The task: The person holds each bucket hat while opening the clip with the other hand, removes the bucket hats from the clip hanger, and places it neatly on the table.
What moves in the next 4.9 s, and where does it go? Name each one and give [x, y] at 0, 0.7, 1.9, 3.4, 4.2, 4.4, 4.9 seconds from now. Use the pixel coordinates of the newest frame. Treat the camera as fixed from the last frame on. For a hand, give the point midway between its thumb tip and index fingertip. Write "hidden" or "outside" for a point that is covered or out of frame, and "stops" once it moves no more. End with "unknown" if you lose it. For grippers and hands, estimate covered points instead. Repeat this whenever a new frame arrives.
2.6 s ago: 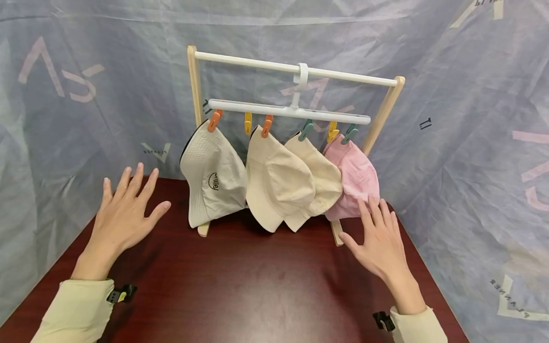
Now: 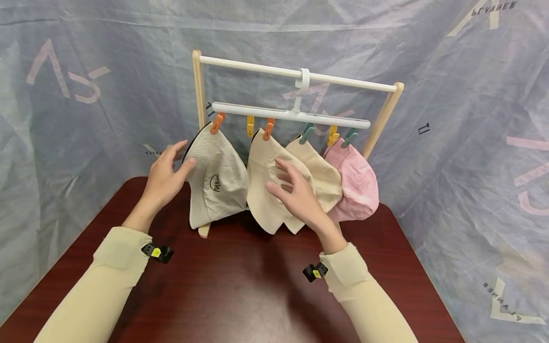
light grey Smile bucket hat: [214, 177] [215, 177] [214, 183] [216, 185] [216, 185] [215, 185] [214, 189]
left hand: [191, 148] [193, 148] [193, 151] [194, 156] stops
right hand: [272, 171] [259, 163] [224, 135] [218, 118] stops

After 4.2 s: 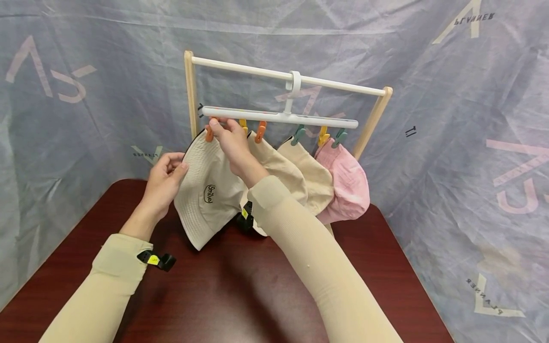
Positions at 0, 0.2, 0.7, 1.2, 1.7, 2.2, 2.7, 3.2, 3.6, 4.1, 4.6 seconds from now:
light grey Smile bucket hat: [208, 188] [208, 188] [206, 192] [205, 193] [204, 196] [202, 198] stops
left hand: [187, 159] [187, 161] [184, 163] [184, 164] [179, 168] [176, 170] [175, 171] [173, 174] stops

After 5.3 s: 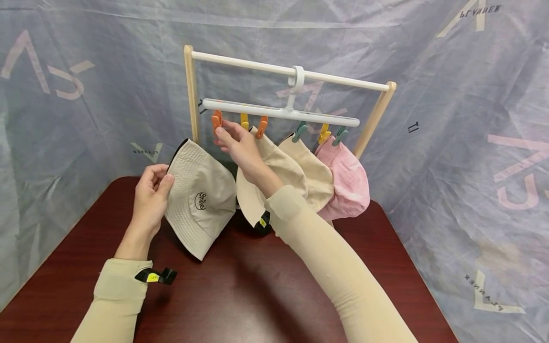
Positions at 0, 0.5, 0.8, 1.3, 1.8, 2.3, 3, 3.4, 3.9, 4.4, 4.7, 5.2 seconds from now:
light grey Smile bucket hat: [199, 197] [197, 194] [197, 193] [194, 192] [194, 191] [193, 190] [192, 188] [192, 187] [191, 187] [194, 188] stops
left hand: [172, 172] [168, 170] [166, 169] [161, 168] [160, 167] [158, 166] [153, 164] stops
right hand: [218, 123] [226, 132] [232, 139] [241, 153] [247, 169] [249, 182] [243, 199] [239, 204] [234, 212] [230, 215] [232, 215] [236, 211]

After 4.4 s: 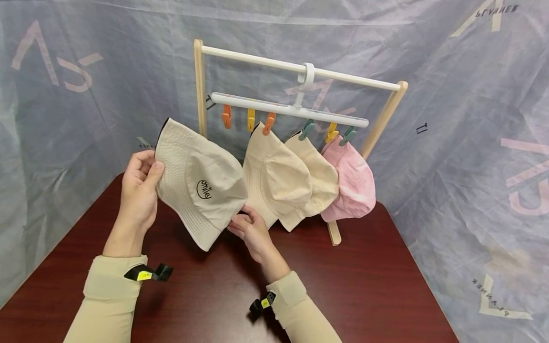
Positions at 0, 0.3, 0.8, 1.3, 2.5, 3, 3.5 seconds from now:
light grey Smile bucket hat: [200, 183] [201, 183] [202, 183] [200, 184] [171, 197] [153, 207] [141, 222]
left hand: [160, 158] [161, 159] [158, 161] [155, 165] [118, 199] [96, 215] unknown
right hand: [234, 212] [236, 212] [240, 208] [242, 206] [225, 201] [209, 206] [196, 215]

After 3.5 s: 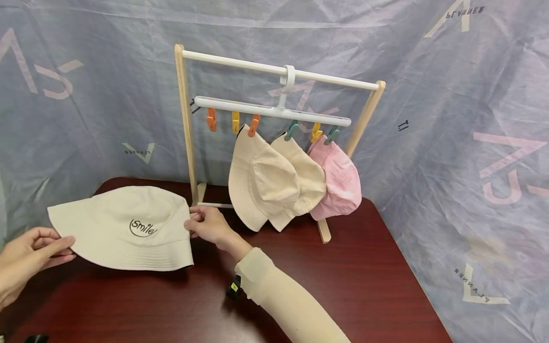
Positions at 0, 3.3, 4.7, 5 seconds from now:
light grey Smile bucket hat: [129, 227] [118, 255] [106, 257] [106, 257]
right hand: [185, 218] [183, 214] [238, 181] [251, 173]

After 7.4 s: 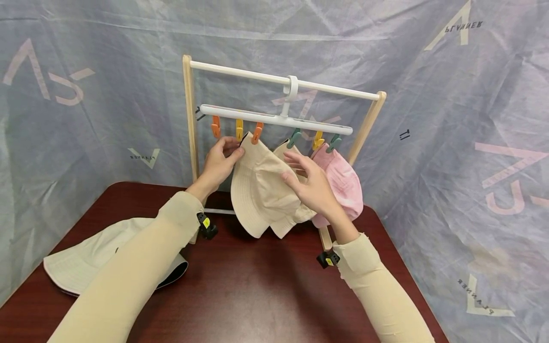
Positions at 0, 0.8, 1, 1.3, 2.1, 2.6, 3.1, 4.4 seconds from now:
right hand: [285, 164] [284, 160] [281, 155] [277, 147] [267, 133] [262, 129] stops

